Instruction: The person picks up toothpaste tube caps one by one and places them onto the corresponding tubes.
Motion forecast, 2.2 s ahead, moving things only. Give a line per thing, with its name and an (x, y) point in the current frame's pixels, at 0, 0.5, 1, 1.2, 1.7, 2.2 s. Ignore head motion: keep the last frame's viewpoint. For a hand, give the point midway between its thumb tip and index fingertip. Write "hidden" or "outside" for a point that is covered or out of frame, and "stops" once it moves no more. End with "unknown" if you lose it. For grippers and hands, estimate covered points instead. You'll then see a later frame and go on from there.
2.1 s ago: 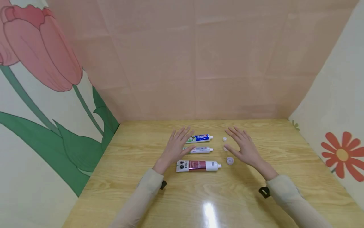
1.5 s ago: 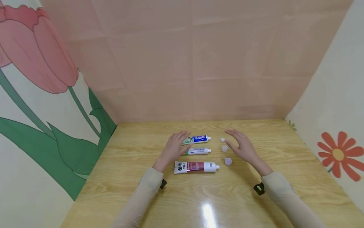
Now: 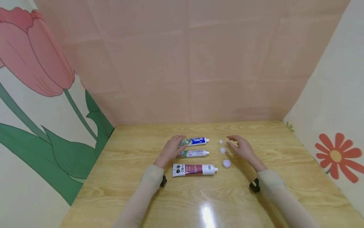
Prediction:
right hand: (235, 140) (233, 140) (231, 140) (230, 140) (229, 141) (228, 142)

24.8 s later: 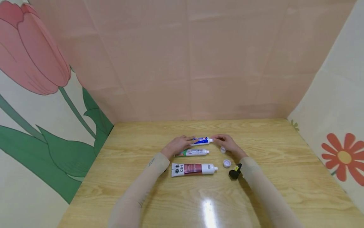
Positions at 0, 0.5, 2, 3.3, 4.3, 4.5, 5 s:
left hand: (202, 144) (202, 145) (202, 145) (201, 144) (201, 154) stops
right hand: (220, 139) (219, 141) (220, 139) (226, 139) (232, 145) (232, 147) (231, 151)

